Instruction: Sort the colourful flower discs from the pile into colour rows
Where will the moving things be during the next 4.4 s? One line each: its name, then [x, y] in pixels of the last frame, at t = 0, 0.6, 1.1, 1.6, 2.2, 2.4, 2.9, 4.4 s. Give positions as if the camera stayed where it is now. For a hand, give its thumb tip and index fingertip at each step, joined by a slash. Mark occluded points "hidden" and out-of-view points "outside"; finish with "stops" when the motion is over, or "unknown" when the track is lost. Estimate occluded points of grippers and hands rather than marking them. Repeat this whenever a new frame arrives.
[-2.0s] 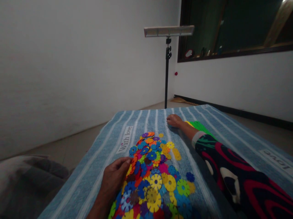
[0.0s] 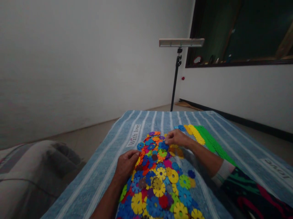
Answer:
blue flower disc: [165, 141] [183, 128] stops
blue flower disc: [149, 142] [149, 142] [149, 142] [149, 142] [149, 142] [148, 143] [177, 128] [183, 131]
right hand: [164, 144]/[167, 144] [186, 128]/[185, 129] [185, 127]/[183, 126] [182, 124]/[181, 124] [157, 150]/[157, 148] [153, 150]/[154, 152] [179, 127]/[177, 129] [166, 143]/[166, 145]

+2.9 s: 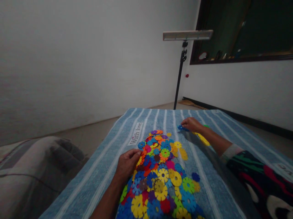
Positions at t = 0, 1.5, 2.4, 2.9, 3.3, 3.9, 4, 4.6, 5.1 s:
blue flower disc: [181, 127] [187, 130] hidden hidden hidden hidden hidden hidden hidden
blue flower disc: hidden [165, 145] [172, 138] [188, 129] [188, 129] [188, 131] [188, 131] [188, 131] hidden
blue flower disc: hidden hidden hidden hidden hidden hidden [148, 154] [154, 149] [188, 129]
right hand: [183, 126]/[181, 128] [169, 143]/[168, 144] [174, 137]/[174, 137] [191, 128]/[191, 129] [191, 127]/[189, 127] [153, 158]/[156, 157] [145, 160]/[153, 158] [152, 150]/[158, 152] [189, 127]/[189, 129]

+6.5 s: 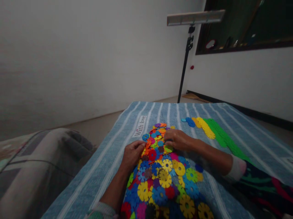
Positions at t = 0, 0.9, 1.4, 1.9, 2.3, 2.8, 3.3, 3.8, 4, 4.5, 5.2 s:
blue flower disc: hidden [159, 146] [193, 120] [192, 124] stops
orange-yellow flower disc: [173, 128] [173, 128] [173, 128] [173, 128] [173, 126] [178, 125] [199, 123] [198, 123] [198, 123] [199, 124] hidden
orange-yellow flower disc: hidden hidden hidden hidden hidden hidden hidden [181, 136] [181, 136] [179, 138] [191, 127]
right hand: [165, 144]/[166, 146] [160, 151]/[161, 151] [195, 121]/[195, 122] [191, 121]/[189, 122] [172, 126]/[174, 129] [180, 124]/[178, 126] [199, 123]/[197, 124] [199, 124]/[196, 123] [190, 128]/[188, 129] [180, 142]/[180, 142] [193, 126]/[191, 128]

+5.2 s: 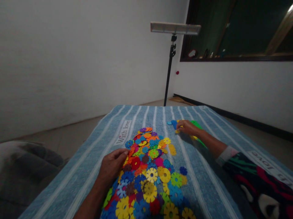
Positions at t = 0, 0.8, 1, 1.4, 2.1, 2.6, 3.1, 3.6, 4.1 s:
orange-yellow flower disc: [177, 131] hidden hidden hidden [184, 127] [184, 127] hidden hidden hidden
left hand: [128, 153]/[130, 153] [129, 153]/[129, 153] [129, 153]/[129, 153] [129, 153]/[130, 153] [127, 150]/[127, 151] [126, 150]/[126, 150] [125, 153]/[127, 155] [138, 144]/[139, 144] [160, 126]/[160, 126]
right hand: [178, 130]/[177, 132] [178, 129]/[176, 128] [174, 129]/[174, 130] [175, 128]/[173, 128] [194, 176]/[195, 182] [196, 185]/[196, 194] [196, 184]/[196, 191] [194, 184]/[194, 192] [194, 188]/[194, 194]

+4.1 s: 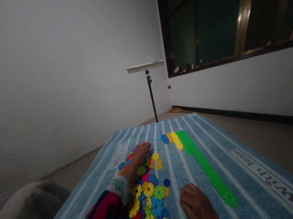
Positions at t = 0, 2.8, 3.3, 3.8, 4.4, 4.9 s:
left hand: [149, 145]/[149, 145] [162, 138]/[166, 136] [162, 138]/[165, 136] [162, 137]/[164, 134] [164, 144]/[167, 141] [167, 142]/[170, 140]

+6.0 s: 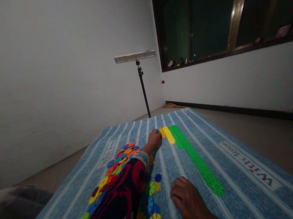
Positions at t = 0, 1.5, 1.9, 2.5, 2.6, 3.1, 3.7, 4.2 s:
left hand: [160, 137]/[161, 135] [129, 185]/[134, 179] [113, 189]/[119, 183] [101, 195]/[106, 189] [100, 195]/[105, 189] [103, 191]/[105, 187] [102, 190]/[103, 186] [99, 192]/[101, 189]
right hand: [174, 196]/[174, 203] [177, 195]/[177, 203] stops

